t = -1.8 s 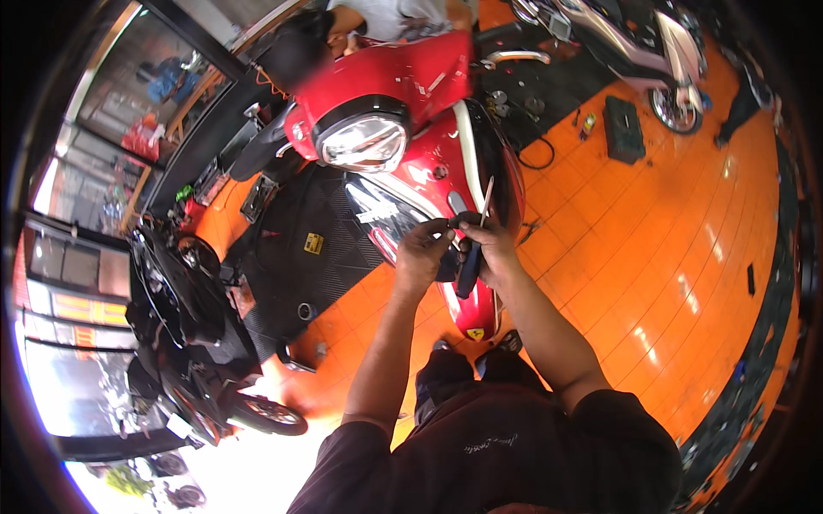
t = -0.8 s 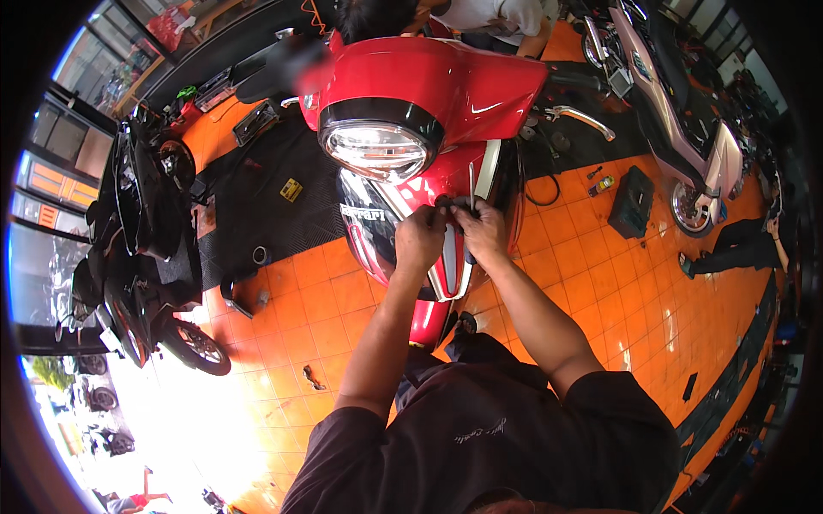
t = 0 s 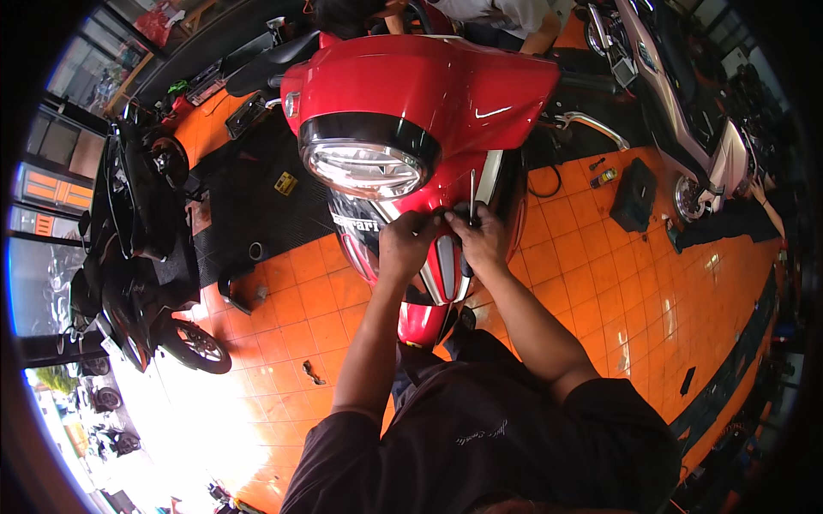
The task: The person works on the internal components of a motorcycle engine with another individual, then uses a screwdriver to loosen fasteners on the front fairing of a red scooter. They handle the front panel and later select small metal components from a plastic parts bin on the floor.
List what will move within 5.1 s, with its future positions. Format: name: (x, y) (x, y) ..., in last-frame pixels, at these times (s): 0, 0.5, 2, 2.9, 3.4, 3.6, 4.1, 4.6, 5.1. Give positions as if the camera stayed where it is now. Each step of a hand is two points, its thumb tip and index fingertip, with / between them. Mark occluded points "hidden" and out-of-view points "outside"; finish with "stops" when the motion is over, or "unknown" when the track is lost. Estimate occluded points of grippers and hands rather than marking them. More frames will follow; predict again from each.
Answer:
screwdriver with black and blue handle: (472, 221) (470, 217) (459, 304) (309, 321) (318, 318) (324, 304) (332, 327) (346, 336) (349, 326)
left hand: (437, 219)/(425, 223) (437, 221)/(429, 219) (461, 351)/(457, 331) (330, 341)/(329, 338) (335, 339)/(335, 338) (339, 327)/(338, 326) (352, 349)/(350, 345) (367, 354)/(366, 353) (374, 344)/(373, 344)
right hand: (450, 214)/(456, 213) (446, 209)/(460, 206) (466, 277)/(458, 256) (523, 199)/(534, 163) (449, 211)/(511, 187) (504, 183)/(520, 163) (444, 224)/(448, 207) (446, 223)/(454, 209) (434, 223)/(447, 208)

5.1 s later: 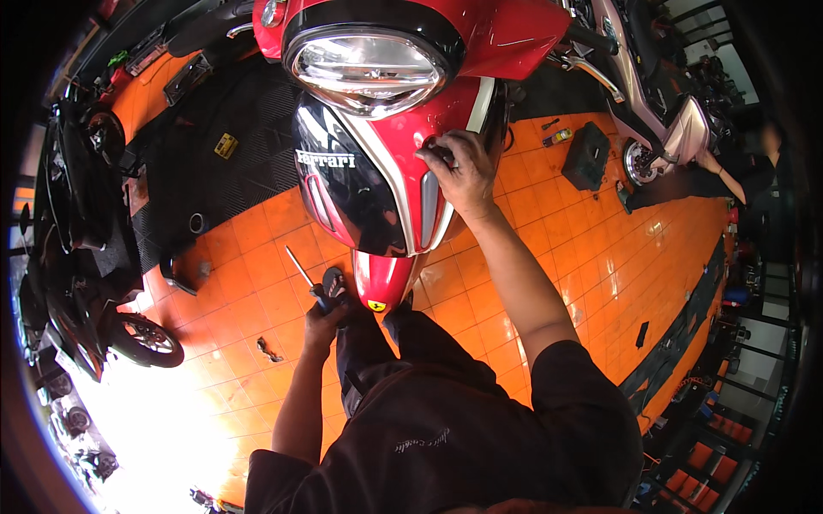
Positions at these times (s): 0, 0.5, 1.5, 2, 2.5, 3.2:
screwdriver with black and blue handle: (314, 288) (310, 292) (296, 293) (318, 288) (366, 228) (391, 209)
small round emblem cap: (435, 148) (436, 147) (440, 148) (433, 150) (420, 151) (414, 152)
left hand: (344, 306)/(342, 306) (340, 308)/(339, 310) (323, 308)/(321, 309) (344, 307)/(341, 304) (411, 212)/(405, 200) (406, 193)/(409, 152)
right hand: (422, 156)/(439, 139) (437, 158)/(442, 146) (439, 158)/(447, 143) (437, 156)/(447, 144) (429, 156)/(429, 160) (424, 152)/(424, 159)

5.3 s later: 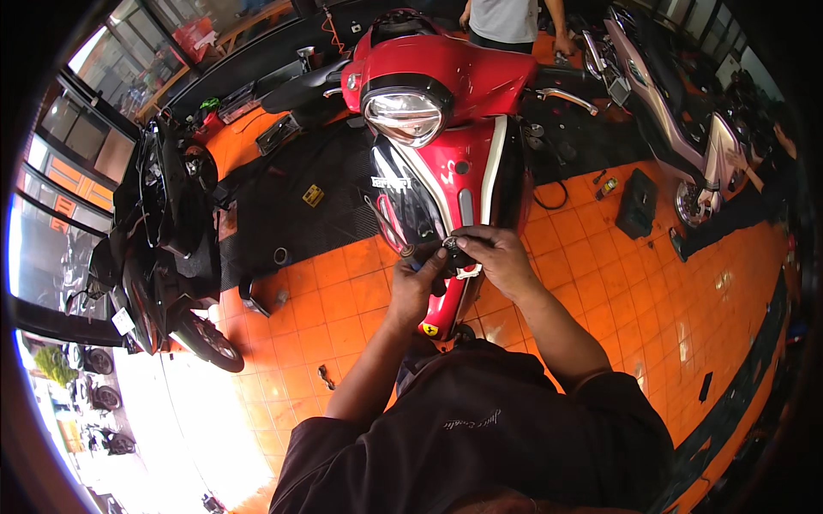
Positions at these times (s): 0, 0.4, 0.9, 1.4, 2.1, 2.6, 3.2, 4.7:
screwdriver with black and blue handle: (405, 249) (414, 251) (426, 253) (436, 187) (444, 192) (444, 191) (442, 187) (427, 207)
small round emblem cap: (451, 243) (459, 249) (461, 240) (464, 185) (461, 174) stops
left hand: (443, 251)/(449, 249) (453, 256)/(454, 249) (457, 248)/(455, 241) (461, 191)/(461, 191) (465, 196)/(459, 187) (467, 194)/(461, 184) (465, 192)/(460, 180) (447, 204)/(445, 203)
right hand: (461, 242)/(454, 237) (468, 253)/(466, 242) (472, 245)/(471, 233) (469, 185)/(468, 185) (469, 172)/(466, 167) (471, 177)/(474, 167) (467, 179)/(471, 173) (467, 174)/(467, 173)

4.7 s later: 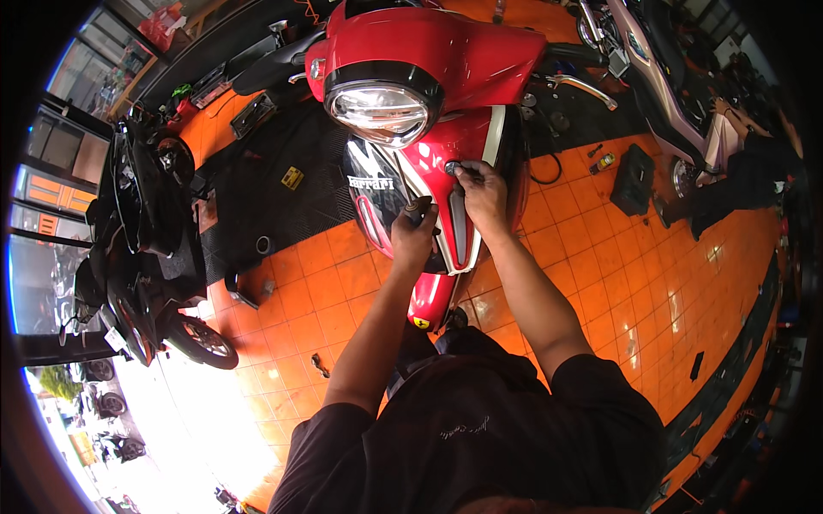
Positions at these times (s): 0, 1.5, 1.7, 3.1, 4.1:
screwdriver with black and blue handle: (411, 209) (359, 316) (352, 354) (351, 372) (357, 357)
left hand: (435, 206)/(431, 202) (383, 314)/(382, 314) (371, 352)/(370, 352) (367, 372)/(366, 373) (372, 362)/(370, 363)

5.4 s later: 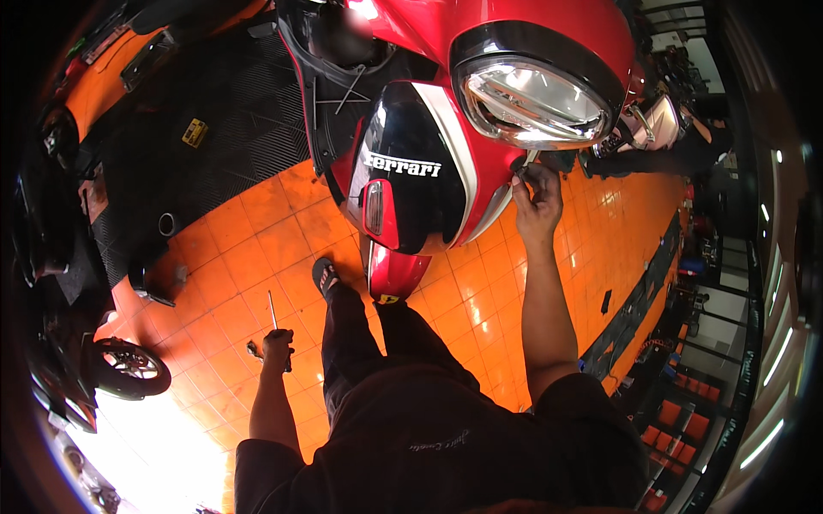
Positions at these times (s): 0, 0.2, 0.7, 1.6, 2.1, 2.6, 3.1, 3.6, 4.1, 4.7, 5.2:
screwdriver with black and blue handle: (276, 330) (282, 329) (285, 321) (283, 311) (285, 318) (285, 310) (272, 323) (290, 377) (295, 363) stops
small round emblem cap: (519, 166) (521, 166) (520, 167) (523, 172) (530, 172) (526, 174) (517, 161) (514, 163) (509, 161) (501, 158) (501, 157)
left hand: (291, 332)/(290, 334) (295, 332)/(295, 333) (298, 324)/(297, 325) (297, 316)/(295, 318) (299, 321)/(298, 323) (298, 315)/(296, 317) (290, 325)/(288, 326) (308, 377)/(306, 378) (316, 365)/(311, 364) stops
right hand: (515, 179)/(527, 168) (516, 177)/(528, 165) (517, 175)/(531, 162) (521, 175)/(529, 168) (528, 181)/(532, 169) (523, 178)/(529, 167) (507, 169)/(527, 151) (506, 167)/(526, 148) (504, 165)/(520, 155) (510, 162)/(502, 162) (504, 159)/(502, 154)

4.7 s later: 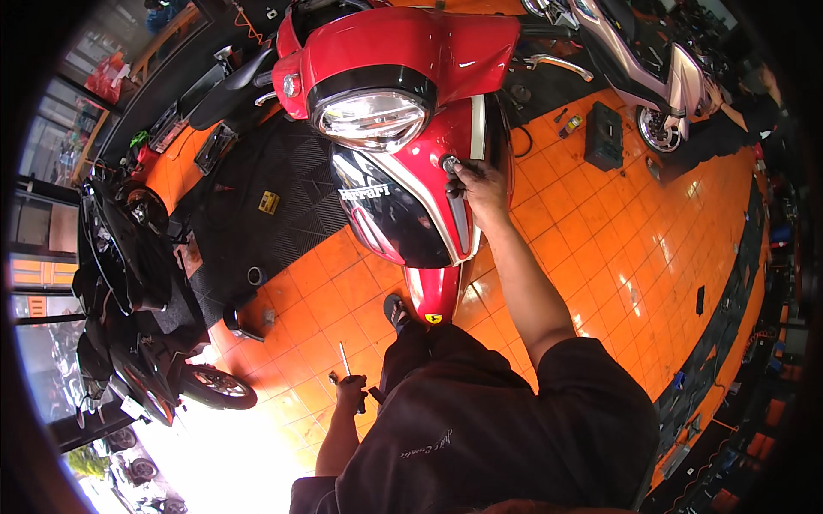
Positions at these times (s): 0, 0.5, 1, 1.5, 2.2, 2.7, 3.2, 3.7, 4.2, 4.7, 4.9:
screwdriver with black and blue handle: (348, 374) (348, 372) (344, 374) (341, 371) (341, 374) (342, 371) (350, 371) (346, 361) (342, 357) stops
left hand: (365, 378)/(363, 379) (364, 376)/(362, 378) (360, 377)/(359, 378) (357, 375)/(356, 377) (357, 378)/(356, 379) (357, 376)/(356, 377) (363, 373)/(363, 374) (360, 363)/(360, 364) stops
right hand: (457, 163)/(455, 166) (449, 163)/(448, 159) (447, 175)/(446, 157) (450, 172)/(455, 156) (443, 168)/(455, 158) (443, 172)/(454, 158) (458, 170)/(465, 158) (445, 171)/(458, 161) (448, 171)/(458, 160) (446, 173)/(457, 165) (459, 174)/(465, 167)

